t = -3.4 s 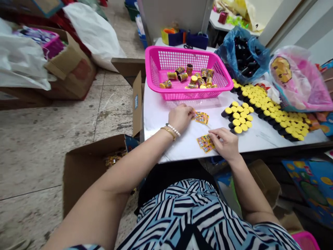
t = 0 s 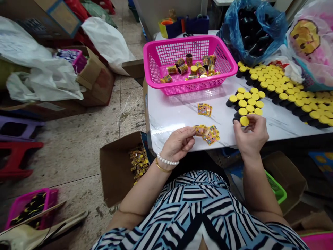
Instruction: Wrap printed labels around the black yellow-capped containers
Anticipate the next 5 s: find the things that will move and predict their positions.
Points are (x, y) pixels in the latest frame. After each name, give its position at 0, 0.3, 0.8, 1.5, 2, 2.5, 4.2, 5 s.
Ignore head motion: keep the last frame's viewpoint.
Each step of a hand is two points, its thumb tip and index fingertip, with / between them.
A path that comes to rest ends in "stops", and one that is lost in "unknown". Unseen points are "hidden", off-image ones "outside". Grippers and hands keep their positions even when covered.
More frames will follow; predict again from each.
black yellow-capped container: (243, 122) (218, 128) (217, 125) (205, 123) (200, 130) (197, 128) (164, 70) (162, 78)
black yellow-capped container: (241, 112) (241, 112) (241, 112) (241, 112) (241, 112) (241, 112) (240, 112) (225, 117)
yellow printed label sleeve: (201, 130) (203, 126) (203, 127) (202, 123) (199, 130) (196, 127) (164, 70) (163, 77)
left hand: (198, 129)/(197, 131) (201, 125)/(200, 127) (202, 125)/(201, 126) (203, 127)/(202, 118) (204, 132)/(204, 126) (200, 128)/(201, 125) (174, 73)/(162, 67) (200, 108)/(200, 107)
right hand: (235, 122)/(245, 115) (221, 129)/(222, 120) (215, 126)/(220, 121) (206, 131)/(211, 119) (206, 136)/(206, 127) (202, 136)/(204, 124) (235, 116)/(237, 109) (224, 118)/(225, 115)

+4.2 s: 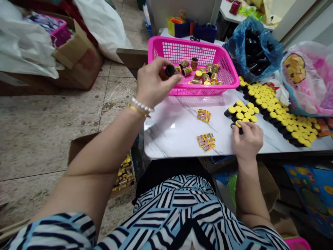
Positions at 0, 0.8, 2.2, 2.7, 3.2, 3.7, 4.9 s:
black yellow-capped container: (170, 71) (166, 78) stops
black yellow-capped container: (237, 125) (223, 127) (221, 128) (221, 128) (221, 128) (222, 128) (206, 138)
yellow printed label sleeve: hidden (203, 116) (193, 137) (189, 140) (189, 138) (190, 136) (198, 137)
left hand: (181, 77)/(169, 68) (200, 115)/(199, 114) (182, 136)/(183, 139) (190, 139)/(187, 142) (188, 140)/(185, 139) (188, 134)/(186, 136) (194, 133)/(193, 133)
right hand: (233, 128)/(235, 122) (222, 128)/(224, 126) (199, 138)/(198, 141) (194, 143)/(193, 145) (194, 141)/(194, 147) (220, 129)/(220, 122) (206, 144)/(212, 134)

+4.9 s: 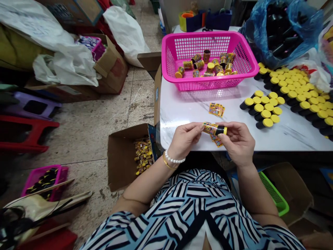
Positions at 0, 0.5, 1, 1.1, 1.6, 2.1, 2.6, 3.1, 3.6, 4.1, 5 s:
black yellow-capped container: (219, 130) (217, 131) (214, 131) (212, 132) (214, 128) (211, 130) (211, 129) (210, 130) (208, 133) (208, 130) (224, 64)
yellow printed label sleeve: (210, 128) (211, 129) (210, 130) (209, 131) (212, 127) (209, 128) (211, 127) (210, 127) (208, 130) (208, 128) (225, 65)
left hand: (205, 124)/(205, 125) (219, 133)/(216, 127) (216, 131)/(216, 126) (218, 133)/(218, 128) (216, 129)/(219, 118) (218, 126)/(211, 136) (214, 123)/(210, 131) (214, 121)/(209, 130) (212, 120)/(206, 131) (211, 117)/(208, 131) (209, 89)/(213, 97)
right hand: (219, 136)/(225, 125) (219, 137)/(221, 126) (216, 138)/(220, 129) (216, 139)/(220, 131) (217, 135)/(222, 127) (212, 139)/(217, 125) (215, 134)/(215, 128) (213, 134)/(215, 133) (213, 136)/(212, 134) (212, 132)/(211, 124) (218, 73)/(221, 56)

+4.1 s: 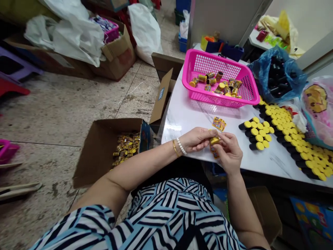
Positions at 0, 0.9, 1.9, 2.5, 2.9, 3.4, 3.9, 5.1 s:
black yellow-capped container: (214, 140) (242, 90) hidden hidden hidden hidden hidden hidden
black yellow-capped container: (258, 146) hidden (247, 139) stops
yellow printed label sleeve: (214, 138) (243, 91) hidden hidden hidden hidden hidden hidden
yellow printed label sleeve: hidden hidden (223, 143) (215, 146) (219, 141) (220, 144) (216, 144) (175, 141)
left hand: (220, 129)/(213, 141) (223, 105)/(222, 112) (220, 140)/(219, 139) (219, 150)/(217, 140) (220, 145)/(213, 135) (216, 140)/(215, 140) (214, 145)/(214, 141) (174, 146)/(182, 143)
right hand: (217, 143)/(219, 135) (236, 95)/(242, 83) (244, 142)/(252, 139) (219, 146)/(219, 145) (222, 143)/(219, 143) (223, 143)/(216, 147) (215, 144)/(212, 149) (197, 139)/(201, 130)

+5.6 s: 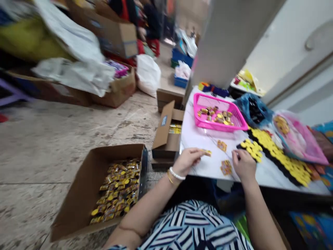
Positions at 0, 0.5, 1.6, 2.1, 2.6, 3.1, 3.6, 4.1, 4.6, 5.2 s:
black yellow-capped container: (248, 157) (248, 157) (237, 154) (236, 158) (238, 157) (245, 132) (230, 132) (228, 131) (226, 132) (227, 135)
yellow printed label sleeve: (207, 153) (218, 150) (227, 154) (228, 155) (228, 155) (236, 131) (226, 131) (225, 130) (225, 132) (226, 134)
left hand: (208, 154)/(209, 155) (220, 150)/(216, 151) (228, 152)/(225, 153) (229, 152)/(224, 154) (229, 154)/(224, 156) (241, 132)/(236, 130) (232, 134)/(228, 131) (229, 130)/(227, 130) (231, 133)/(228, 129) (230, 133)/(224, 136)
right hand: (234, 154)/(234, 153) (253, 151)/(253, 149) (239, 156)/(240, 151) (236, 161)/(239, 154) (237, 161)/(242, 156) (243, 136)/(248, 129) (232, 137)/(233, 130) (230, 137)/(231, 130) (228, 136)/(228, 132) (229, 138)/(228, 132)

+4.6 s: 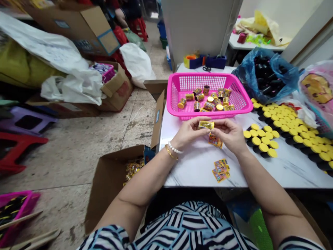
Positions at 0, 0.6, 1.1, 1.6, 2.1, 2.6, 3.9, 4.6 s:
black yellow-capped container: (208, 125) (209, 130) (210, 132) (210, 131) (210, 132) (226, 102) hidden hidden
yellow printed label sleeve: (206, 125) (207, 128) (210, 132) (209, 131) (209, 131) (226, 102) hidden hidden
yellow printed label sleeve: hidden hidden hidden hidden hidden (214, 139) (218, 128) (212, 128)
left hand: (212, 128)/(211, 119) (211, 128)/(208, 130) (211, 121)/(211, 133) (210, 120)/(210, 132) (208, 118)/(210, 134) (214, 134)/(213, 133) (207, 126)/(208, 130) (210, 129)/(210, 127)
right hand: (212, 130)/(214, 123) (212, 134)/(212, 124) (213, 135)/(214, 127) (213, 132)/(214, 130) (208, 138)/(207, 128) (224, 111)/(228, 96) (221, 125)/(218, 129) (215, 134)/(212, 135)

